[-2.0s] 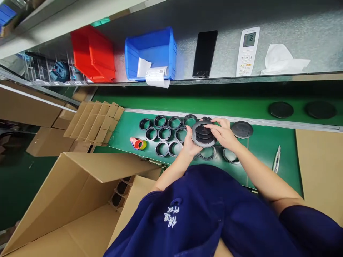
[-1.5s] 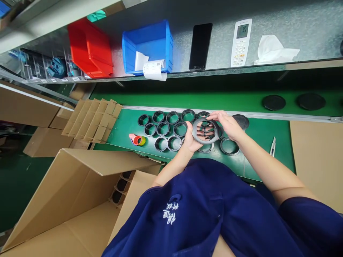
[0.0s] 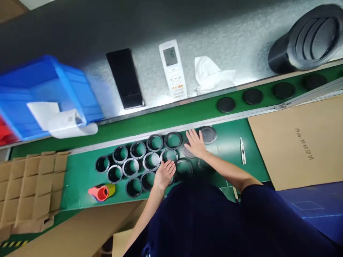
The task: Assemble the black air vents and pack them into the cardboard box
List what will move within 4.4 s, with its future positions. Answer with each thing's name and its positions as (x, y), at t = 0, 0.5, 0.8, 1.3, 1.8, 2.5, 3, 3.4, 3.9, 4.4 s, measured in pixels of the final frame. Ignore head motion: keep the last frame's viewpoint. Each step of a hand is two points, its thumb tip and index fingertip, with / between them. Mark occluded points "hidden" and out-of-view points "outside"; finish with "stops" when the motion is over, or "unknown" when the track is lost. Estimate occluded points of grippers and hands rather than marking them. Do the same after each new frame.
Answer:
black round louvered air vent: (226, 104) (196, 129) (170, 149) (169, 177) (170, 183) (171, 141) (170, 138) (175, 139) stops
black round louvered air vent: (252, 96) (252, 96) (252, 96) (252, 96) (252, 96) (252, 96) (252, 96) (219, 112) (174, 133) (178, 159)
left hand: (164, 161)/(170, 159) (173, 154)/(174, 151) (155, 147)/(166, 141) (155, 164)/(166, 156) (154, 166)/(171, 161) (157, 162)/(166, 158) (161, 163)/(165, 161) (162, 161)/(164, 158) (162, 145)/(164, 138) (155, 158)/(173, 150)

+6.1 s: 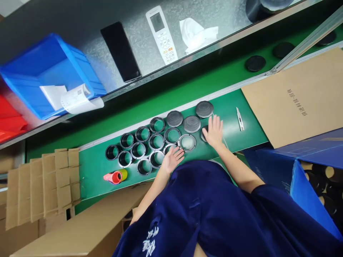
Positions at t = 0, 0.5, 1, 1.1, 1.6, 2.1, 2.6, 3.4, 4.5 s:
black round louvered air vent: (208, 133) (209, 133) (209, 133) (209, 133) (209, 133) (209, 133) (209, 133) (209, 133) (158, 196)
black round louvered air vent: (255, 64) (255, 64) (217, 78) (210, 80) (167, 141) (173, 160) (173, 162) (190, 146) (131, 249)
left hand: (172, 148)/(179, 149) (165, 152)/(167, 150) (169, 142)/(170, 142) (173, 134)/(174, 133) (154, 138)/(164, 129) (164, 147)/(177, 142) (166, 151)/(177, 150) (173, 166)/(176, 166) (154, 222)/(129, 238)

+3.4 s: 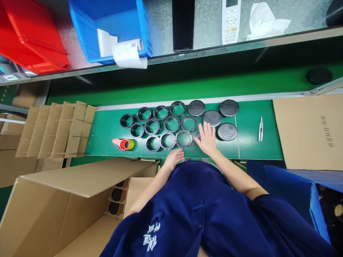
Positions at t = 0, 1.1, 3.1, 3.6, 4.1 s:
black round louvered air vent: (212, 118) hidden (209, 120) (211, 122) (153, 181)
black round louvered air vent: (229, 108) (229, 108) (229, 108) (206, 130) (174, 161)
black round louvered air vent: (227, 131) (164, 168) (122, 203) stops
black round louvered air vent: (205, 136) (125, 206) hidden hidden (91, 244)
left hand: (180, 149)/(182, 151) (149, 192)/(124, 196) (145, 181)/(148, 178) (217, 129)/(219, 113) (164, 189)/(147, 171)
right hand: (195, 140)/(199, 128) (171, 173)/(152, 154) (209, 124)/(207, 114) unknown

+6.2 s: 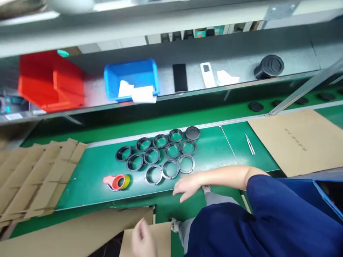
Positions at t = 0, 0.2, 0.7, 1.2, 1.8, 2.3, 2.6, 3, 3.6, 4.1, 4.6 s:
black round louvered air vent: (256, 106) (256, 106) (256, 106) (249, 105) (195, 136) (187, 152) (187, 159) (188, 163) (189, 177) (188, 164) (187, 162)
left hand: (144, 223)/(145, 221) (202, 172)/(199, 171) (193, 169)/(190, 171) unknown
right hand: (181, 204)/(174, 198) (201, 145)/(201, 144) (252, 110)/(250, 111) (247, 108)/(246, 108) (197, 150)/(195, 160) (189, 145)/(183, 147) (188, 149)/(183, 155) (196, 147)/(189, 153) (191, 189)/(184, 169) (187, 176)/(183, 156) (187, 175)/(184, 156)

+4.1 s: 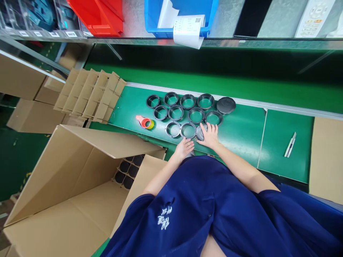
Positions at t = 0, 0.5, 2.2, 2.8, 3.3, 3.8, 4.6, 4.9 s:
black round louvered air vent: (204, 132) (204, 130) (229, 134) stops
black round louvered air vent: hidden hidden hidden (217, 129) (212, 129) (205, 138) (212, 120) (207, 122)
left hand: (185, 137)/(191, 139) (191, 138)/(193, 141) (216, 124)/(210, 127) (205, 119)/(217, 119) (201, 121)/(213, 118) (200, 127)/(210, 129) (188, 139)/(193, 140) (193, 137)/(196, 137)
right hand: (198, 141)/(202, 124) (198, 140)/(202, 124) (308, 84)/(309, 89) (225, 111)/(219, 113) (227, 118)/(214, 121) (202, 150)/(202, 130) (202, 123)/(207, 112) (198, 125)/(202, 115)

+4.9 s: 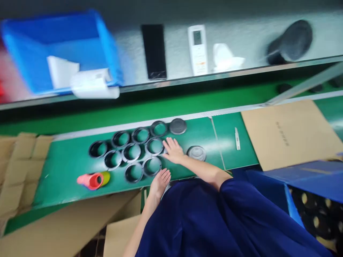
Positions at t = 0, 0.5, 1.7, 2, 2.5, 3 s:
black round louvered air vent: (196, 153) (196, 153) (190, 181) outside (123, 247) (122, 246)
black round louvered air vent: (171, 148) (175, 148) (155, 206) outside outside outside
left hand: (163, 171)/(167, 169) (182, 157)/(182, 157) (170, 211)/(145, 198) outside outside/(128, 246) (140, 250)/(130, 246)
right hand: (164, 155)/(165, 142) (209, 119)/(208, 121) (193, 180)/(179, 165) outside (139, 238)/(126, 245) (130, 244)/(127, 244)

